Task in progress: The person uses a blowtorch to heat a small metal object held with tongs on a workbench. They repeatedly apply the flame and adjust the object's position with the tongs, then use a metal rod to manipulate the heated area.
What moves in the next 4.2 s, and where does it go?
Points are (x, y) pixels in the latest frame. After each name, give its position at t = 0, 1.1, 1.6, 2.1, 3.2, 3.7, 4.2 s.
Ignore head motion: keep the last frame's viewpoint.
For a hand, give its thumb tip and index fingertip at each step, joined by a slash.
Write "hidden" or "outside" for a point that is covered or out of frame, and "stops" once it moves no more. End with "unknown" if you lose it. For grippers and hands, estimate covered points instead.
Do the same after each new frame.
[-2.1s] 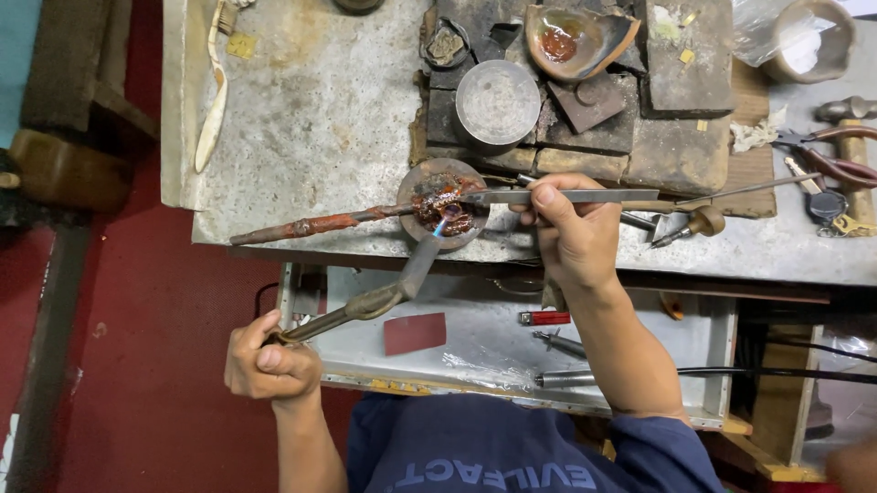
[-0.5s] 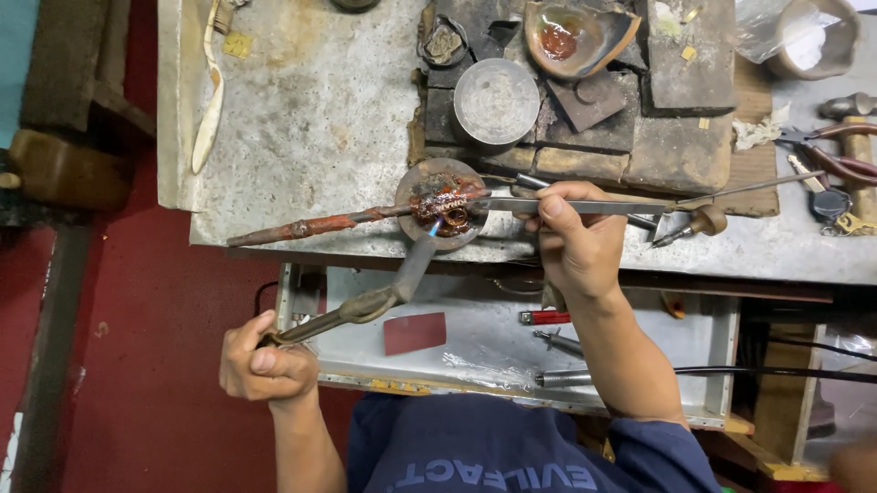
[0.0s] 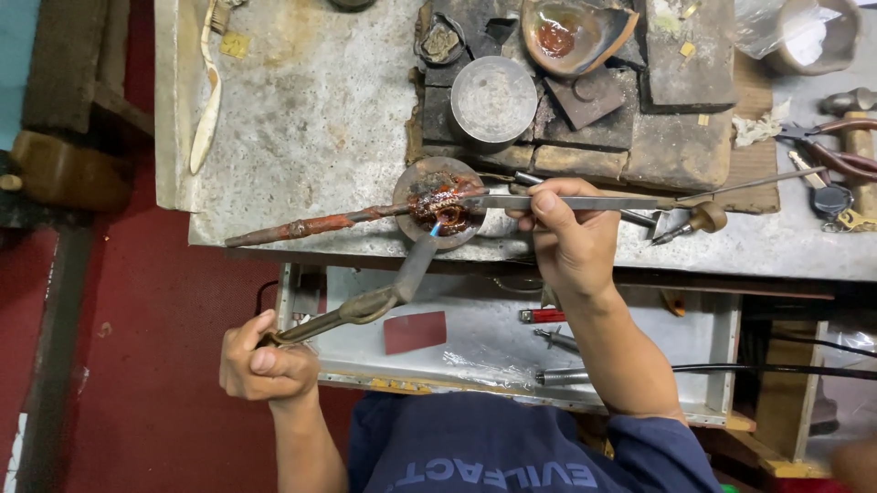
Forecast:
metal blowtorch: (356, 311) (300, 336) (345, 321) (346, 318) (348, 328) (336, 325) (335, 321)
long steel tweezers: (562, 203) (566, 209) (558, 201) (558, 206) (563, 249) (558, 237) (559, 226)
left hand: (252, 365)/(270, 320) (199, 389)/(219, 338) (233, 364)/(247, 323) (236, 366)/(249, 322) (236, 374)/(250, 330) (226, 376)/(240, 331) (227, 373)/(242, 328)
right hand: (537, 197)/(534, 191) (541, 201)/(536, 199) (537, 195)/(533, 195) (541, 200)/(534, 199) (541, 242)/(541, 231) (541, 236)/(540, 223) (541, 220)/(538, 216)

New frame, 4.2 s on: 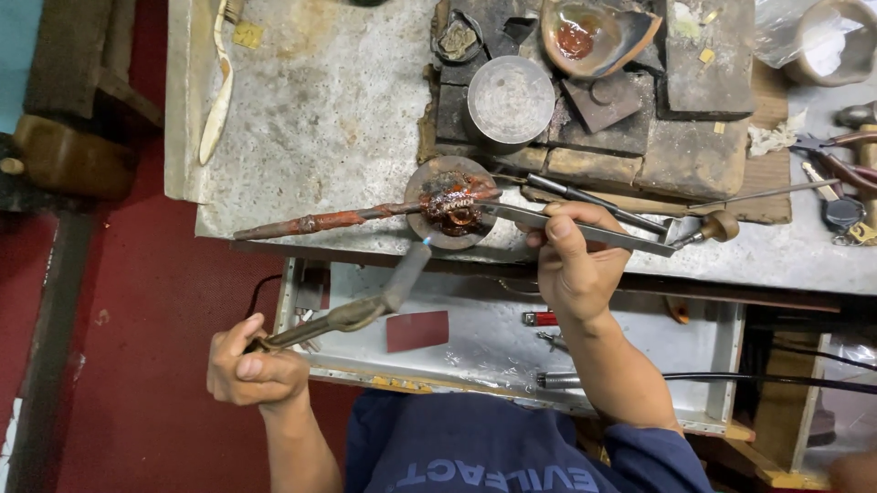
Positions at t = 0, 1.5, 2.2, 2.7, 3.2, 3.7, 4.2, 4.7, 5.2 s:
metal blowtorch: (345, 316) (340, 317) (359, 305) (352, 294) (372, 294) (366, 295) (368, 304) (345, 314) (366, 316)
long steel tweezers: (575, 229) (574, 226) (583, 215) (585, 206) (586, 212) (578, 217) (575, 221) (574, 223) (569, 228)
left hand: (237, 365)/(251, 321) (229, 375)/(252, 322) (236, 368)/(260, 315) (222, 374)/(245, 321) (247, 371)/(268, 319) (246, 364)/(269, 312) (248, 369)/(272, 315) (232, 370)/(249, 325) (253, 365)/(267, 321)
right hand: (557, 222)/(554, 217) (558, 217)/(554, 210) (567, 198)/(562, 195) (582, 193)/(581, 193) (567, 196)/(565, 193) (556, 205)/(556, 197) (556, 219)/(554, 210) (553, 218)/(549, 211) (548, 223)/(543, 214)

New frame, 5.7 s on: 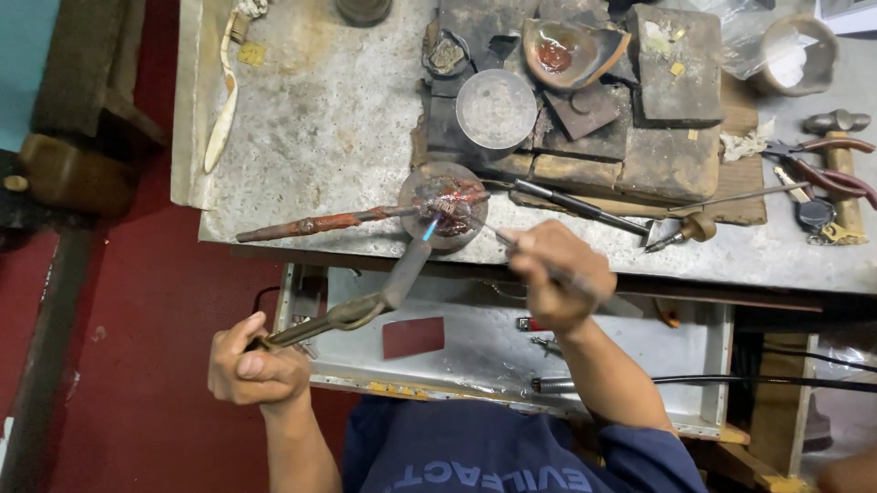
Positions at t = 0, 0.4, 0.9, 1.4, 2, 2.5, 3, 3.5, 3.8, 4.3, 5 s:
metal blowtorch: (345, 315) (339, 308) (347, 276) (345, 286) (352, 299) (335, 311) (343, 302) (361, 293) (356, 290) (326, 293) (347, 294)
long steel tweezers: (537, 260) (486, 303) (487, 305) (491, 307) (563, 229) (557, 234) (552, 230) (556, 233) (557, 228) (559, 222) (554, 231)
left hand: (238, 364)/(253, 320) (212, 366)/(228, 322) (199, 348)/(215, 305) (197, 359)/(212, 315) (218, 362)/(231, 323) (203, 365)/(225, 321) (211, 354)/(232, 312) (235, 346)/(251, 305) (231, 344)/(249, 305) (201, 356)/(226, 318) (227, 345)/(246, 310)
right hand: (519, 258)/(517, 246) (465, 289)/(472, 282) (469, 291)/(472, 286) (468, 294)/(475, 286) (545, 219)/(538, 212) (539, 227)/(532, 218) (535, 222)/(528, 215) (538, 224)/(533, 216) (537, 219)/(529, 211) (541, 212)/(531, 204) (538, 224)/(531, 215)

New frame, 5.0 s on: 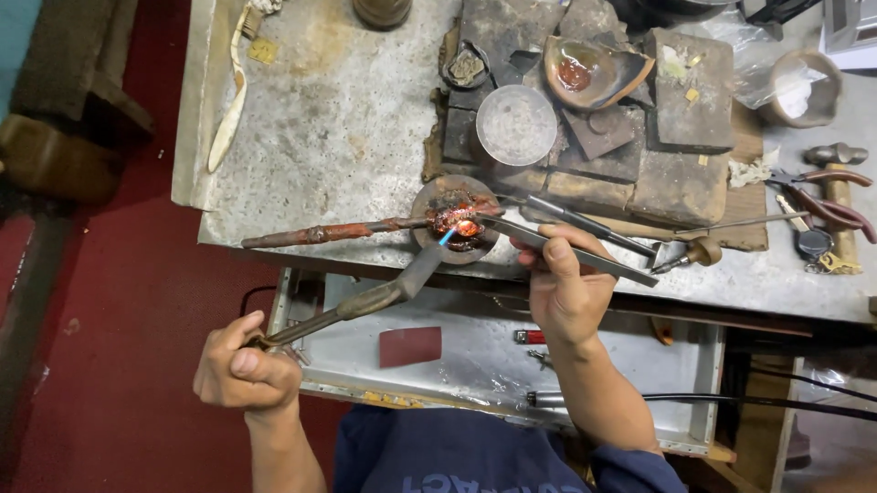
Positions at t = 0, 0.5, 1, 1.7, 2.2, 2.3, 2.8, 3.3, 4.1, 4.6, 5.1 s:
metal blowtorch: (356, 305) (375, 312) (375, 310) (372, 314) (321, 328) (325, 328) (359, 320) (349, 328) (304, 339) (358, 320) (362, 319)
long steel tweezers: (569, 251) (572, 241) (571, 247) (569, 254) (565, 254) (565, 253) (571, 242) (579, 246) (573, 247) (573, 230) (573, 231)
left hand: (233, 358)/(251, 319) (248, 360)/(264, 314) (254, 368)/(274, 317) (246, 362)/(262, 318) (204, 375)/(228, 331) (208, 372)/(231, 325) (241, 360)/(257, 317) (232, 382)/(257, 330) (199, 389)/(223, 339) (239, 358)/(257, 315) (239, 365)/(265, 317)
right hand: (554, 242)/(546, 233) (558, 228)/(545, 226) (553, 236)/(546, 226) (552, 253)/(544, 239) (553, 254)/(543, 242) (555, 254)/(546, 241) (560, 232)/(549, 223) (561, 233)/(555, 221) (562, 243)/(552, 232) (560, 221)/(549, 217) (563, 219)/(554, 214)

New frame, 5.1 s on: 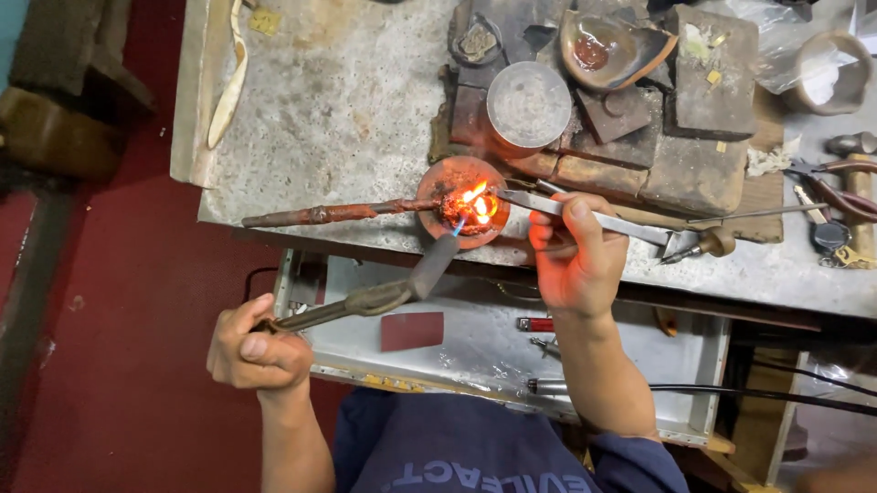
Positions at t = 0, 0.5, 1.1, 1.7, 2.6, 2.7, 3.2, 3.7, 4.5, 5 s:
metal blowtorch: (364, 301) (244, 357) (263, 337) (383, 287) (361, 287) (364, 287) (314, 312) (221, 312) (364, 289) (370, 279)
long steel tweezers: (582, 216) (584, 232) (584, 227) (573, 257) (589, 226) (588, 227) (585, 227) (592, 221) (579, 215) (585, 233)
left hand: (239, 345)/(266, 298) (176, 372)/(198, 356) (173, 368)/(203, 318) (259, 339)/(278, 291) (235, 348)/(261, 298) (239, 343)/(264, 295) (201, 365)/(228, 310) (137, 379)/(171, 323) (232, 340)/(256, 294) (248, 336)/(270, 291)
right hand: (572, 204)/(563, 199) (563, 218)/(553, 213) (562, 214)/(553, 208) (544, 242)/(549, 228) (581, 211)/(569, 204) (580, 212)/(568, 203) (571, 213)/(563, 199) (581, 212)/(572, 201) (583, 200)/(568, 197) (569, 219)/(559, 211)

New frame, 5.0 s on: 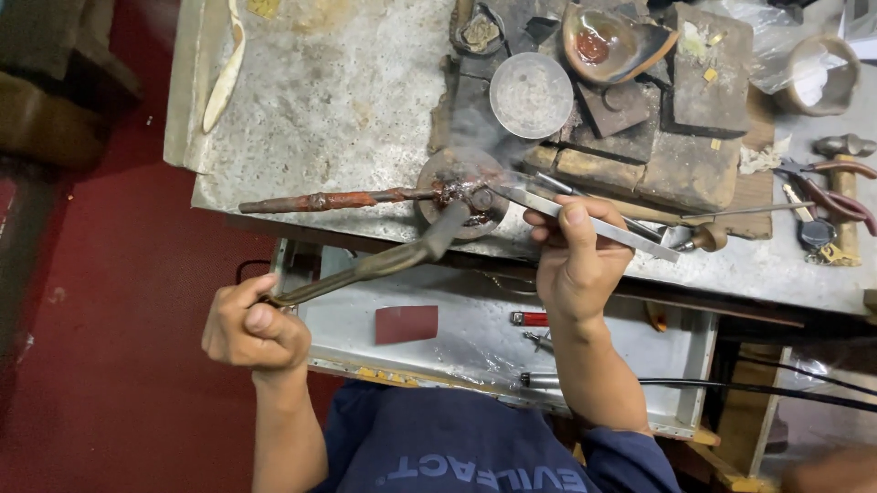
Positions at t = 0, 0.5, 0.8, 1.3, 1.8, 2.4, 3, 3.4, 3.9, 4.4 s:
metal blowtorch: (373, 266) (325, 261) (328, 263) (323, 258) (166, 210) (271, 194) (476, 296) (549, 364) (458, 298) (279, 204)
long steel tweezers: (586, 223) (540, 302) (538, 302) (569, 226) (765, 324) (581, 349) (602, 371) (735, 320) (779, 258) (668, 199)
small metal ring: (481, 200) (505, 204) (499, 208) (537, 111) (533, 118) stops
red lighter: (530, 319) (530, 319) (530, 319) (530, 319) (530, 319) (539, 318) (603, 316) (672, 313) (718, 282) (778, 241)
left hand: (250, 318)/(270, 276) (214, 322)/(235, 283) (216, 320)/(239, 283) (215, 317)/(238, 281) (184, 267)/(196, 279) (269, 299)/(248, 259) (374, 338)/(362, 309) (437, 362)/(443, 343) (357, 334)/(354, 288) (221, 321)/(224, 274)
right hand: (571, 209)/(560, 202) (528, 288)/(526, 283) (522, 282)/(526, 284) (540, 202)/(561, 185) (777, 249)/(781, 232) (551, 339)/(567, 341) (572, 372)/(579, 348) (724, 309)/(686, 299) (749, 232)/(759, 231) (632, 192)/(661, 157)

